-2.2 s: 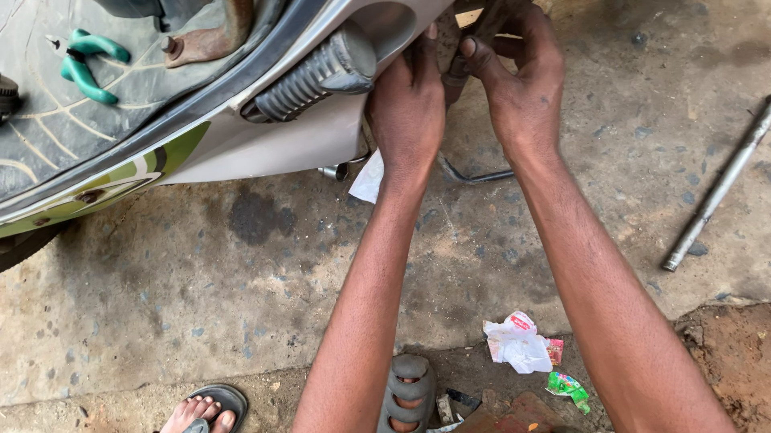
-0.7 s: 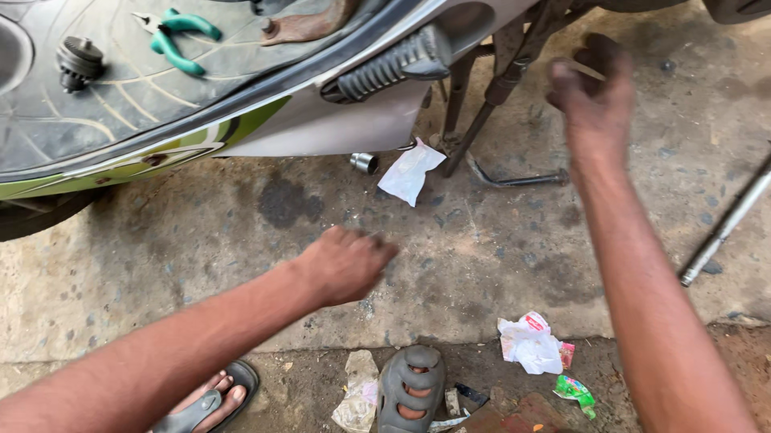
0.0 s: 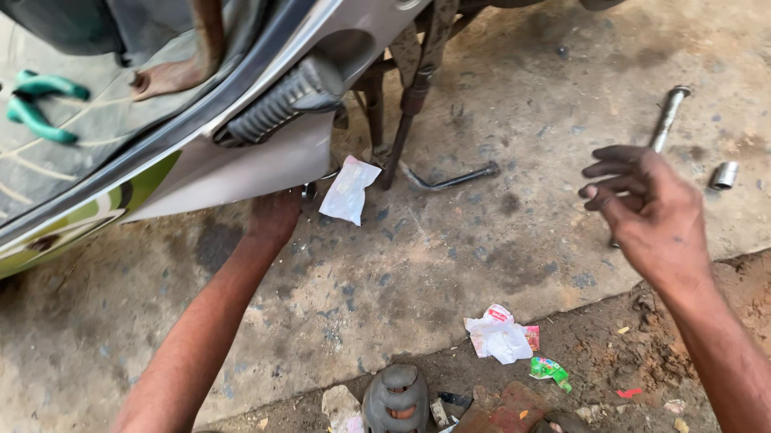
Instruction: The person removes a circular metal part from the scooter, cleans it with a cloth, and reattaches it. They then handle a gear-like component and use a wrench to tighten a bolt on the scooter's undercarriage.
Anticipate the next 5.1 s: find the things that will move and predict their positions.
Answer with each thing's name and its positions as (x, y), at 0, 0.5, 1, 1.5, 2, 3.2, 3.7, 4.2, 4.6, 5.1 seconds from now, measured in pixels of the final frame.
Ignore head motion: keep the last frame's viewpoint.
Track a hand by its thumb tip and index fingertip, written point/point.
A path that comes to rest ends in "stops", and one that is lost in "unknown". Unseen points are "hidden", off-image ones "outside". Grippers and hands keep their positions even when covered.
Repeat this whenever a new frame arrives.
large chrome socket: (308, 191) (326, 211) (341, 221) (527, 134) (503, 114) (448, 26) hidden hidden hidden hidden
left hand: (294, 196)/(296, 176) (337, 225)/(313, 200) (353, 232)/(327, 217) (424, 78)/(395, 81) (390, 65)/(385, 64) (381, 65)/(384, 66) (382, 73)/(384, 66) (381, 67)/(384, 68) (382, 68)/(386, 67) (382, 71)/(394, 73)
right hand: (592, 191)/(598, 159) (456, 213)/(452, 196) (444, 210)/(443, 202) (534, 137)/(530, 110) (504, 117)/(512, 87) (438, 21)/outside unknown

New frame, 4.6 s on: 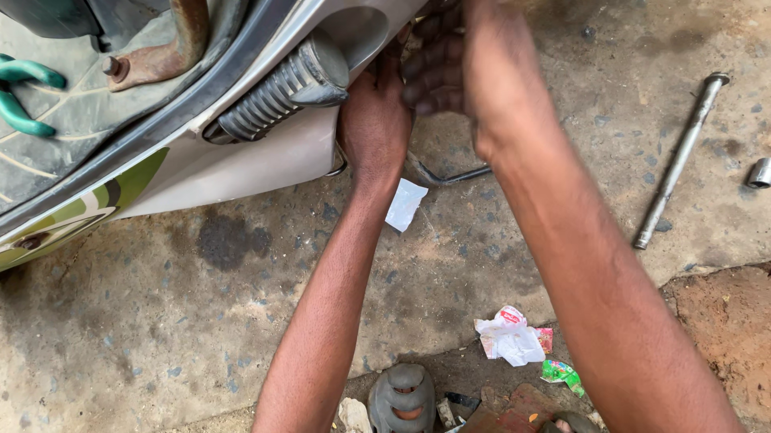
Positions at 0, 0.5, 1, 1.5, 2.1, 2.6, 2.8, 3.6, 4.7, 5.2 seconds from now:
left hand: (392, 51)/(395, 50) (391, 55)/(404, 56) (391, 32)/(389, 25) (399, 43)/(399, 55) (405, 46)/(391, 36) (423, 146)/(372, 114) (405, 225)/(374, 189) (591, 192)/(567, 66) (490, 358)/(493, 310) (404, 223)/(409, 209)
right hand: outside/(422, 41) (436, 7)/(454, 17) outside (487, 1)/outside (473, 2)/outside (577, 16)/(546, 29) (643, 62)/(627, 64) (592, 231)/(539, 194) outside (503, 328)/(506, 302)

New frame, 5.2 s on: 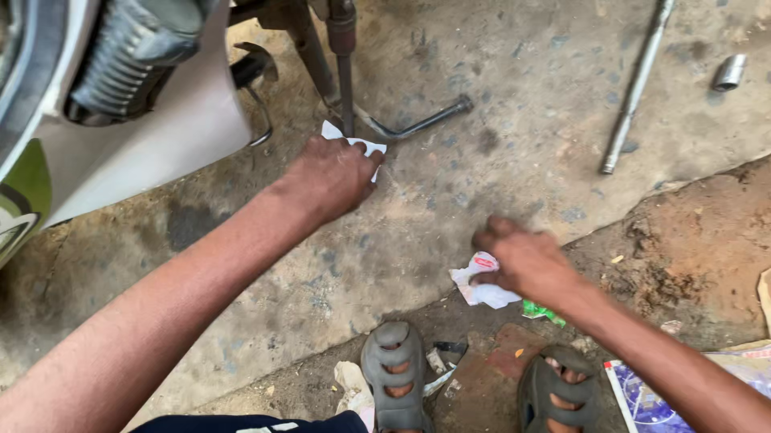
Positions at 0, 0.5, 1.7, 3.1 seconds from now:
crumpled white wrapper with red logo: (483, 281) (489, 98) (512, 101) (512, 101)
left hand: (366, 183)/(370, 168) (382, 197)/(382, 179) outside (739, 419)/outside
right hand: (482, 273)/(483, 247) (529, 155)/(554, 130) outside outside

